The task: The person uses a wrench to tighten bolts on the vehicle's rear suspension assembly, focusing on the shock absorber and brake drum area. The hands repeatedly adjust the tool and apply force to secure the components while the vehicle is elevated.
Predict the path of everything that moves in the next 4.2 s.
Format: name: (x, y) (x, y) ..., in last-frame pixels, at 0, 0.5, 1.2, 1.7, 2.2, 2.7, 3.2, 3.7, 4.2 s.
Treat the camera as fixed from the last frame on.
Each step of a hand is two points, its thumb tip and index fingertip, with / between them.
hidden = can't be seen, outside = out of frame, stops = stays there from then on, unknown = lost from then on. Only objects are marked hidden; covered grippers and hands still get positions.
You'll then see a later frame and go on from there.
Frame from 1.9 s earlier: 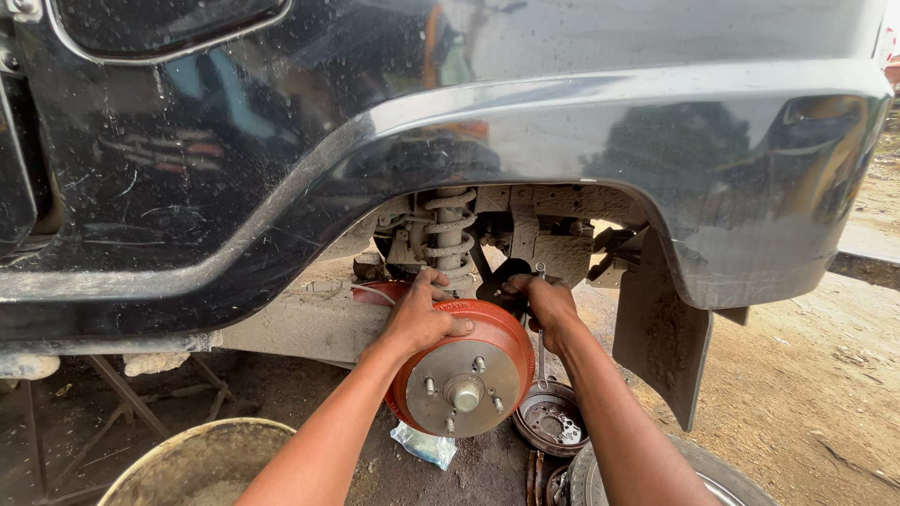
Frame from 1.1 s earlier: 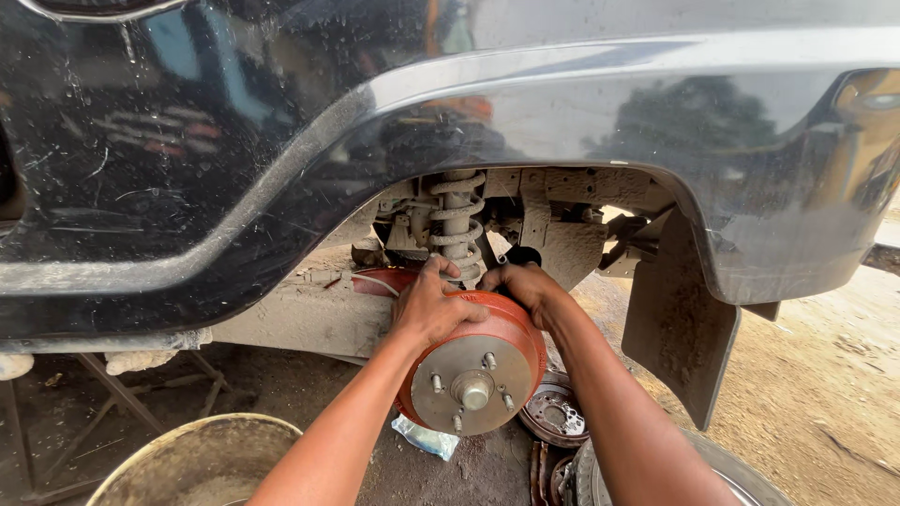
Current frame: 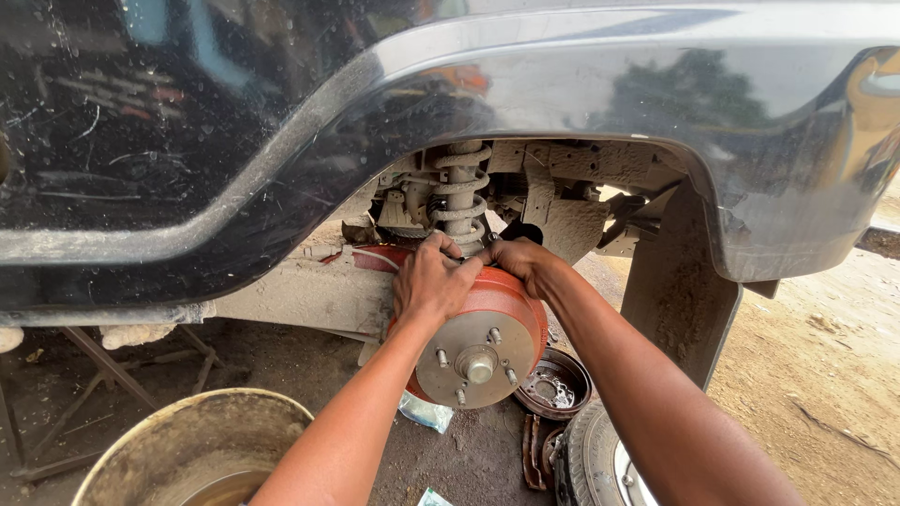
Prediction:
left hand: (481, 262)/(455, 260) (484, 258)/(455, 263) (482, 265)/(460, 264) (476, 257)/(457, 264) (468, 255)/(458, 268) (426, 226)/(436, 257) (449, 233)/(429, 233) (451, 232)/(445, 260) (456, 240)/(451, 266)

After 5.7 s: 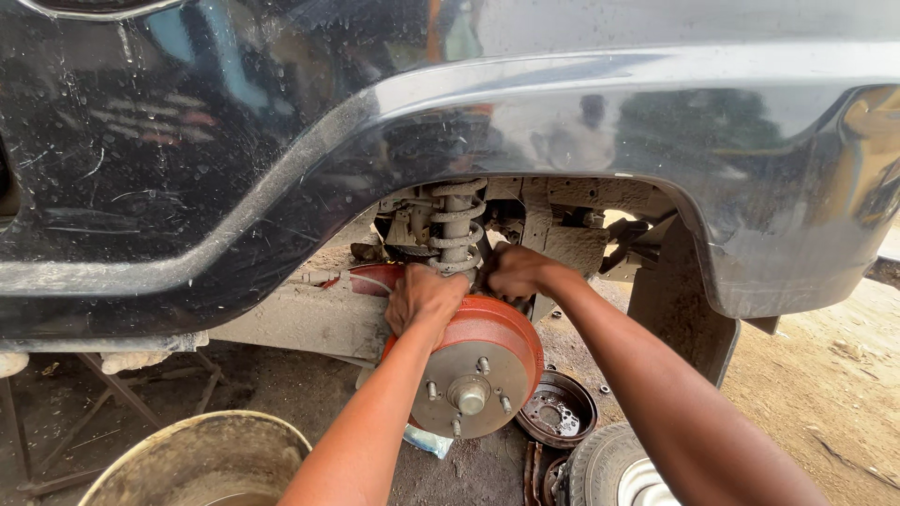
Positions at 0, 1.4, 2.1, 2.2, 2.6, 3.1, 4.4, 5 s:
silver ring wrench: (495, 281) (491, 280) (507, 299) (505, 298) (502, 271) (507, 246) (525, 309) (517, 266)
left hand: (458, 285)/(442, 290) (458, 289)/(450, 299) (459, 287)/(448, 284) (457, 289)/(450, 296) (462, 285)/(451, 290) (463, 286)/(450, 286) (463, 290)/(455, 300) (470, 284)/(461, 286)
right hand: (499, 283)/(496, 287) (494, 286)/(496, 271) (498, 298)/(482, 296) (498, 297)/(485, 295) (507, 287)/(510, 267) (500, 271)/(501, 258) (522, 319)/(526, 309) (539, 269)/(545, 268)

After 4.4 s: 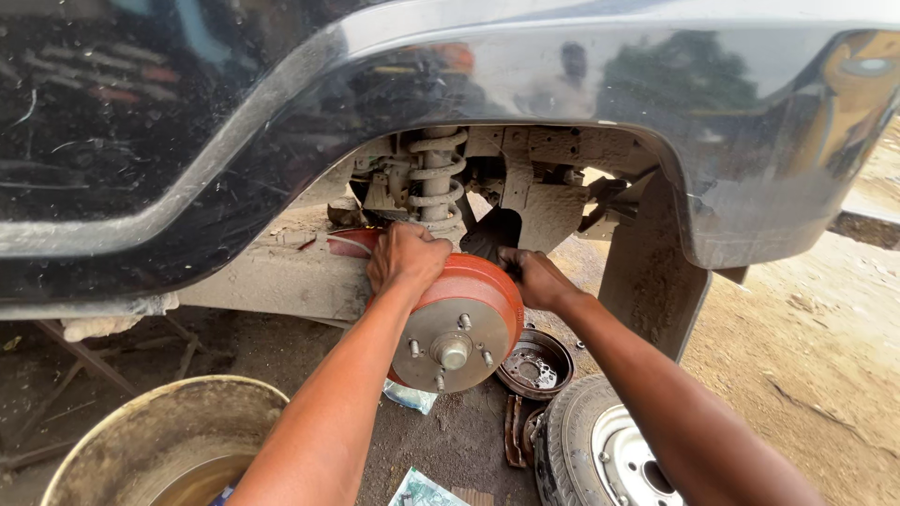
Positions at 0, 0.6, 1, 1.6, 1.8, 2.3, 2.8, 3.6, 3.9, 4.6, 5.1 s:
silver ring wrench: (503, 270) (496, 226) (495, 227) (502, 250) (499, 250) (490, 252) (470, 235) (486, 281) (486, 286) (480, 259) (479, 241)
left hand: (440, 250)/(433, 261) (448, 244)/(439, 247) (449, 242)/(441, 246) (452, 249)/(440, 250) (446, 255)/(438, 258) (453, 252)/(441, 258) (451, 252)/(441, 259) (455, 256)/(437, 263) (451, 254)/(437, 263) (462, 244)/(448, 255) (431, 242)/(410, 253)
right hand: (501, 280)/(505, 271) (517, 228)/(524, 227) (513, 234)/(520, 228) (512, 253)/(502, 248) (520, 253)/(505, 251) (519, 241)/(507, 242) (489, 218)/(499, 220) (504, 283)/(488, 278) (503, 286)/(487, 282) (499, 245)/(497, 242) (501, 245)/(499, 246)

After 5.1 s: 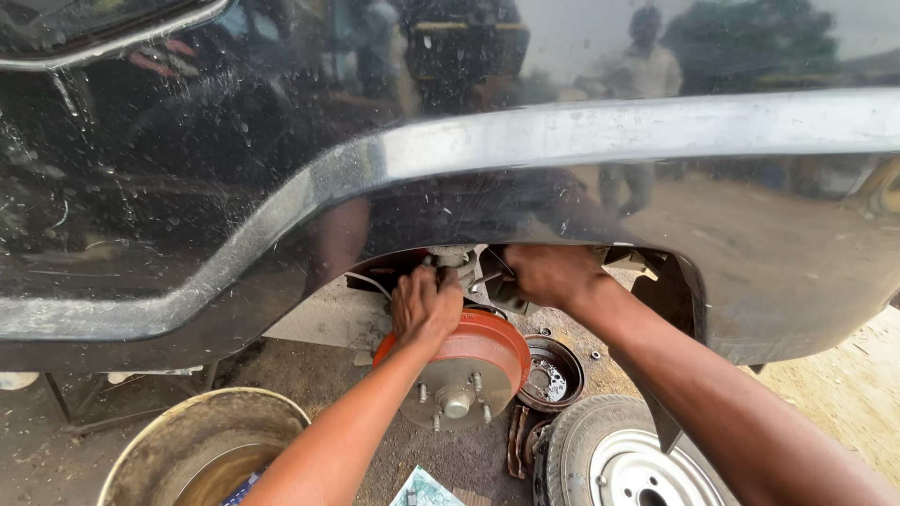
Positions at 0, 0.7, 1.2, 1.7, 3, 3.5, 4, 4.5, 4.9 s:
silver ring wrench: (499, 273) (499, 305) (510, 295) (478, 282) hidden (484, 284) (495, 263) (490, 275) (461, 283)
left hand: (450, 269)/(430, 272) (449, 272)/(436, 284) (458, 252)/(448, 292) (457, 267)/(446, 281) (454, 268)/(438, 273) (453, 263)/(440, 280) (456, 257)/(444, 297) (459, 256)/(447, 292) (440, 284)/(425, 274)
right hand: (522, 280)/(519, 279) (507, 308)/(505, 304) (528, 299)/(523, 297) (482, 248)/(480, 241) (440, 255)/(441, 255) (502, 278)/(508, 266) (515, 239)/(506, 235) (510, 253)/(501, 247) (453, 267)/(451, 248)

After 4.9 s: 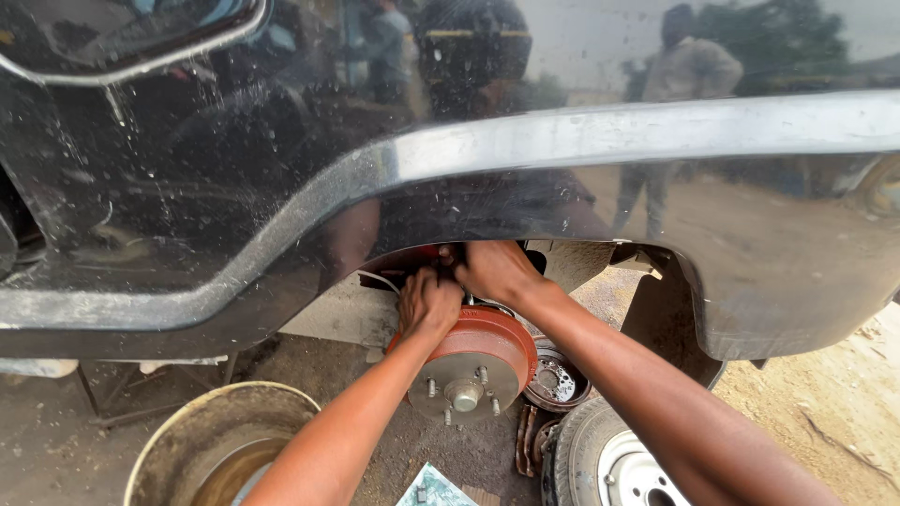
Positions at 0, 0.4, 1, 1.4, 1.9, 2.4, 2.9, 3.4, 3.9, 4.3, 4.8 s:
silver ring wrench: (468, 281) (472, 275) (473, 259) (508, 262) (536, 281) (532, 275) (527, 268) (513, 263) (499, 258) (532, 271) (467, 272)
left hand: (449, 283)/(433, 273) (455, 278)/(455, 280) (458, 289)/(456, 287) (455, 291)/(450, 290) (462, 289)/(454, 288) (470, 287)/(456, 279) (460, 291)/(454, 292) (465, 288)/(455, 285) (451, 291)/(450, 287) stops
right hand: (461, 265)/(459, 247) (473, 259)/(465, 245) (471, 250)/(469, 240) (525, 247)/(525, 235) (553, 272)/(552, 270) (456, 257)/(454, 240) (549, 253)/(547, 247) (461, 252)/(463, 240) (518, 244)/(512, 238) (552, 263)/(553, 259) (473, 247)/(467, 236)

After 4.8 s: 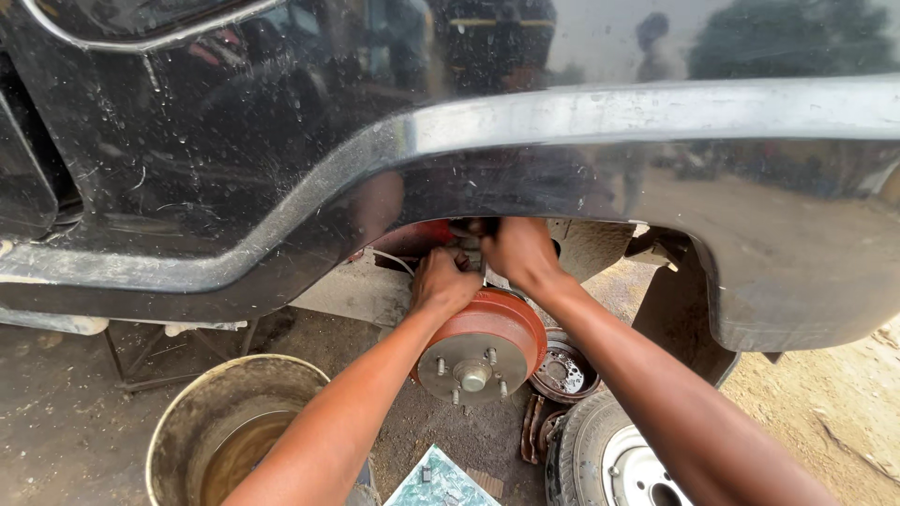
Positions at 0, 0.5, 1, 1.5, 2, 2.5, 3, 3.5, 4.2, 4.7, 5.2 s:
silver ring wrench: (482, 261) (542, 278) (544, 271) (545, 264) (547, 256) (498, 224) (510, 223) (541, 235) (548, 249) (448, 222) (504, 223)
left hand: (471, 279)/(467, 276) (474, 279)/(468, 282) (480, 281)/(469, 281) (483, 278)/(470, 276) (475, 281)/(468, 285) (490, 264)/(473, 255) (495, 275)/(482, 266) (490, 269)/(475, 270) (491, 265)/(474, 269) (483, 265)/(467, 249) (481, 266)/(466, 267)
right hand: (489, 237)/(484, 226) (564, 270)/(556, 270) (472, 242)/(473, 231) (489, 247)/(485, 230) (560, 246)/(567, 243) (494, 231)/(506, 194) (503, 220)/(508, 203) (547, 222)/(550, 217) (559, 243)/(569, 236) (445, 223)/(449, 206) (513, 209)/(506, 194)

